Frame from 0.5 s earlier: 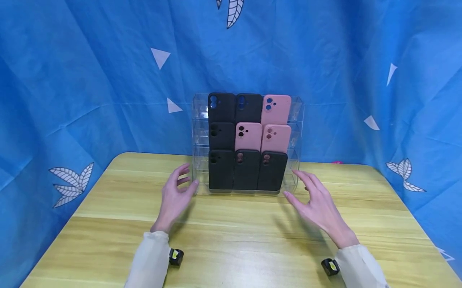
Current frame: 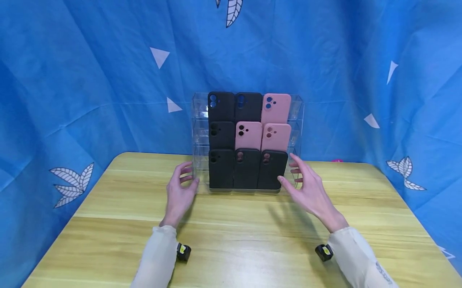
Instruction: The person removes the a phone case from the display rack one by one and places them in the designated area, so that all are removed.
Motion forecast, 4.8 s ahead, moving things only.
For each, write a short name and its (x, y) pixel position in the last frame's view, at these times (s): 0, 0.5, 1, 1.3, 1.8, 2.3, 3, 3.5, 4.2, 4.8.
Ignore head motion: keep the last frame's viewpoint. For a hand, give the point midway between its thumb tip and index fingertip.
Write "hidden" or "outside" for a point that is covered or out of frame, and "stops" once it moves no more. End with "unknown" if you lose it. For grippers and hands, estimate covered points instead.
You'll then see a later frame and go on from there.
black phone case: (272, 170) (271, 169) (271, 170) (271, 170) (270, 171) (272, 167) (264, 191) (257, 201) (244, 212) (230, 216)
right hand: (286, 165) (284, 159) (283, 161) (283, 162) (281, 158) (283, 152) (274, 174) (265, 184) (250, 195) (238, 199)

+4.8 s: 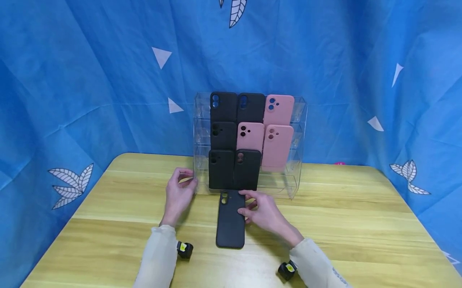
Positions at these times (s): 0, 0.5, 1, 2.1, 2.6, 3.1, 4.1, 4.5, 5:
black phone case: (231, 218) (224, 219) (220, 220) stops
right hand: (240, 201) (233, 203) (228, 202) (249, 175) (257, 163) (259, 157) (258, 163) (261, 156) (259, 159)

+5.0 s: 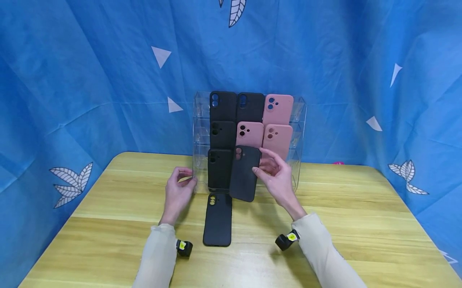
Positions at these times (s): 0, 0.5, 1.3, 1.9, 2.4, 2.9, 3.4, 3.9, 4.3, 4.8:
black phone case: (245, 174) (247, 185) (251, 203) (252, 214) (248, 217) (245, 220) stops
right hand: (258, 158) (259, 168) (260, 184) (258, 194) (256, 198) (253, 202) (253, 203) (254, 200) (254, 190) (251, 176)

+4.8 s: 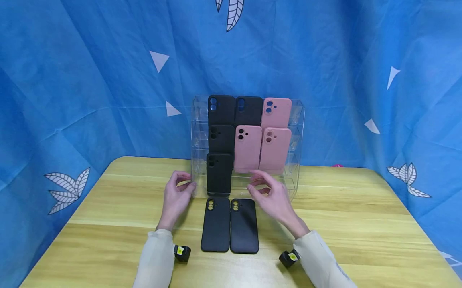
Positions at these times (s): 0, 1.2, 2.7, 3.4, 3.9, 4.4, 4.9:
black phone case: (219, 174) (219, 174) (219, 175) (226, 169) (235, 173) (247, 180) (258, 189)
right hand: (250, 179) (237, 163) (231, 164) (238, 156) (248, 158) (259, 162) (271, 171)

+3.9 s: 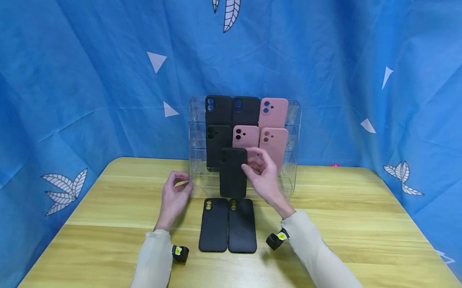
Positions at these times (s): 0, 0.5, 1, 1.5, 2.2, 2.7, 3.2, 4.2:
black phone case: (233, 173) (245, 179) (256, 189) (263, 199) (270, 210) (272, 218) (271, 223) (269, 226)
right hand: (246, 158) (257, 162) (268, 171) (274, 179) (279, 190) (278, 198) (278, 204) (275, 206)

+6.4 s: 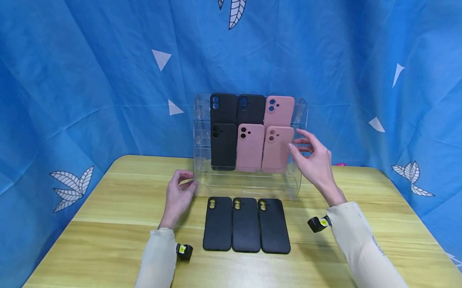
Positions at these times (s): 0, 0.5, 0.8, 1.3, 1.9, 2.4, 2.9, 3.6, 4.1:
pink phone case: (277, 149) (277, 149) (277, 149) (277, 150) (276, 150) (277, 146) (280, 144) (284, 166) (288, 179)
right hand: (294, 137) (291, 135) (291, 135) (289, 137) (288, 137) (290, 132) (294, 127) (297, 146) (300, 159)

